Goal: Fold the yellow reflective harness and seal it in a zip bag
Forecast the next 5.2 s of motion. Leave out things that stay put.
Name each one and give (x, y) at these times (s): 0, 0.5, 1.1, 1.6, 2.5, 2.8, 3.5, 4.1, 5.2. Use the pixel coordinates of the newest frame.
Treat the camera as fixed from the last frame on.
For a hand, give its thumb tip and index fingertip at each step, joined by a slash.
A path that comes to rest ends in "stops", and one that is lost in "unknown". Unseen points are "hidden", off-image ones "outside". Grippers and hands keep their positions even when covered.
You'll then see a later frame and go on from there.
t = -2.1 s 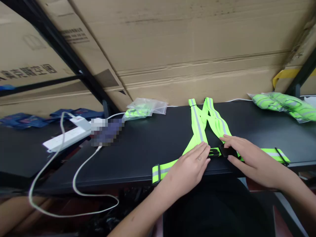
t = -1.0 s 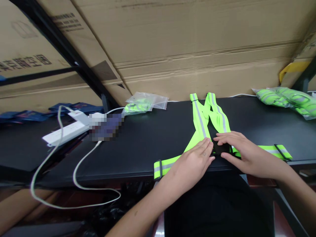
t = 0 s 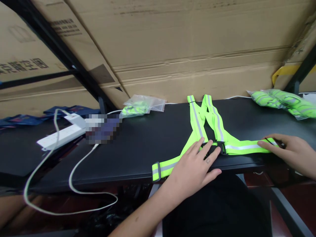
yellow reflective harness: (210, 134) (211, 133) (210, 134) (208, 133) (206, 135) (206, 135) (216, 128) (218, 123) (210, 128)
left hand: (221, 172)/(219, 149) (222, 172)/(218, 149) (221, 172)/(218, 148) (219, 173)/(217, 151) (173, 176)/(173, 163) (165, 180)/(164, 166) (226, 122)/(214, 111) (232, 136)/(234, 132) (219, 154)/(220, 140)
right hand: (261, 140)/(264, 144) (262, 145)/(271, 141) (270, 134)/(271, 135) unknown

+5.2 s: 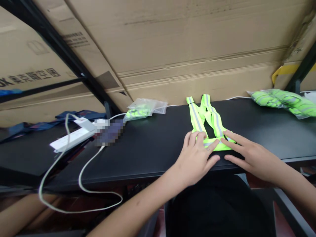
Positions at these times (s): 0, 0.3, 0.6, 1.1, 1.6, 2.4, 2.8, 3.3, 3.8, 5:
yellow reflective harness: (209, 128) (212, 137) (215, 143) (214, 132) (215, 132) (212, 138) (213, 140) (213, 133) (212, 140) (214, 140)
left hand: (218, 154)/(219, 140) (217, 177)/(216, 153) (206, 174)/(212, 166) (206, 135)/(209, 140) (205, 143)/(208, 147) (209, 176)/(205, 155) (205, 163)/(209, 156) (205, 136)/(202, 135) (214, 161)/(207, 150) (221, 162)/(228, 148)
right hand: (227, 157)/(220, 140) (229, 173)/(224, 152) (244, 170)/(230, 162) (227, 143)/(226, 143) (231, 155)/(227, 149) (223, 174)/(224, 157) (226, 165)/(228, 157) (215, 139)/(220, 131) (230, 157)/(221, 146) (222, 127)/(222, 127)

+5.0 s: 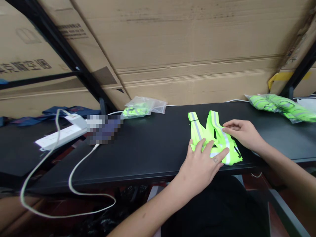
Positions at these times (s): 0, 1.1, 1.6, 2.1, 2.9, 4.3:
yellow reflective harness: (214, 142) (215, 145) (212, 147) (213, 151) (210, 137) (212, 144)
left hand: (221, 163)/(228, 149) (222, 171)/(228, 153) (206, 171)/(214, 161) (205, 178)/(205, 165) (199, 136)/(198, 137) (204, 139)/(199, 139)
right hand: (222, 129)/(222, 129) (229, 173)/(222, 147) (224, 176)/(224, 160) (229, 174)/(224, 161) (216, 138)/(220, 137) (217, 147)/(220, 139)

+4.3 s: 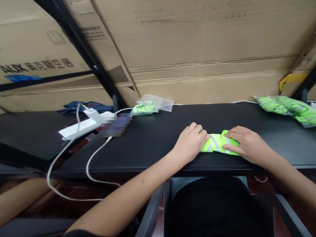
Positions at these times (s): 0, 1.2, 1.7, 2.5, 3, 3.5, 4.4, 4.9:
yellow reflective harness: (217, 143) (211, 135) (214, 134) (209, 132) (216, 123) (218, 120) (214, 129) (211, 131)
clear zip bag with red strip: (155, 103) (155, 103) (155, 103) (158, 103) (175, 121) (182, 129) (189, 128) (191, 131)
left hand: (210, 137)/(204, 138) (206, 134)/(206, 129) (209, 142)/(210, 127) (179, 120)/(182, 106) (190, 128)/(188, 121) (186, 149)/(198, 118) (199, 141)/(203, 119) (205, 145)/(208, 123)
right hand: (222, 146)/(225, 139) (209, 144)/(206, 122) (215, 130)/(214, 124) (206, 140)/(197, 132) (213, 128)/(206, 121) (217, 125)/(209, 116) (215, 136)/(208, 124) (209, 138)/(205, 127)

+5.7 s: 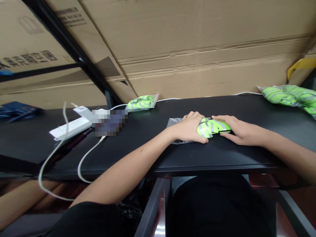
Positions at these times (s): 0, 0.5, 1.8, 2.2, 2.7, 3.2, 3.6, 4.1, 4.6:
yellow reflective harness: (211, 128) (199, 121) (198, 130) (202, 127) (201, 128) (197, 123) (194, 122) stops
clear zip bag with red strip: (190, 130) (187, 126) (190, 127) (195, 122) (192, 123) (189, 120) (185, 118) stops
left hand: (208, 142)/(207, 123) (208, 134)/(206, 118) (191, 97)/(200, 97) (203, 97)/(204, 95) (201, 97)/(202, 97) (195, 94)/(190, 89) (200, 96)/(189, 88) (196, 96)/(186, 89) (198, 96)/(188, 90)
right hand: (223, 134)/(213, 118) (203, 125)/(202, 118) (201, 106)/(200, 105) (201, 104)/(205, 102) (207, 102)/(212, 99) (208, 96)/(212, 99) (212, 92)/(214, 98) (210, 96)/(211, 99) (210, 97)/(211, 101)

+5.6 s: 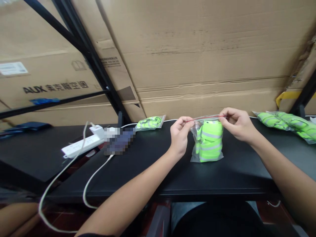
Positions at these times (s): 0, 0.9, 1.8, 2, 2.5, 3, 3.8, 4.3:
clear zip bag with red strip: (207, 139) (205, 140) (201, 141) (203, 142) (206, 143) (206, 142) (206, 143) (209, 143)
left hand: (194, 121)/(193, 121) (195, 120)/(194, 121) (204, 123)/(202, 123) (208, 125)/(206, 125) (210, 125)/(208, 126) (207, 124)/(207, 123) (211, 124)/(213, 125) (205, 122)/(213, 124)
right hand: (218, 119)/(220, 121) (217, 121)/(217, 125) (217, 122)/(217, 126) (213, 124)/(212, 127) (213, 125)/(212, 128) (213, 125)/(214, 127) (213, 127)/(211, 126) (217, 124)/(218, 127)

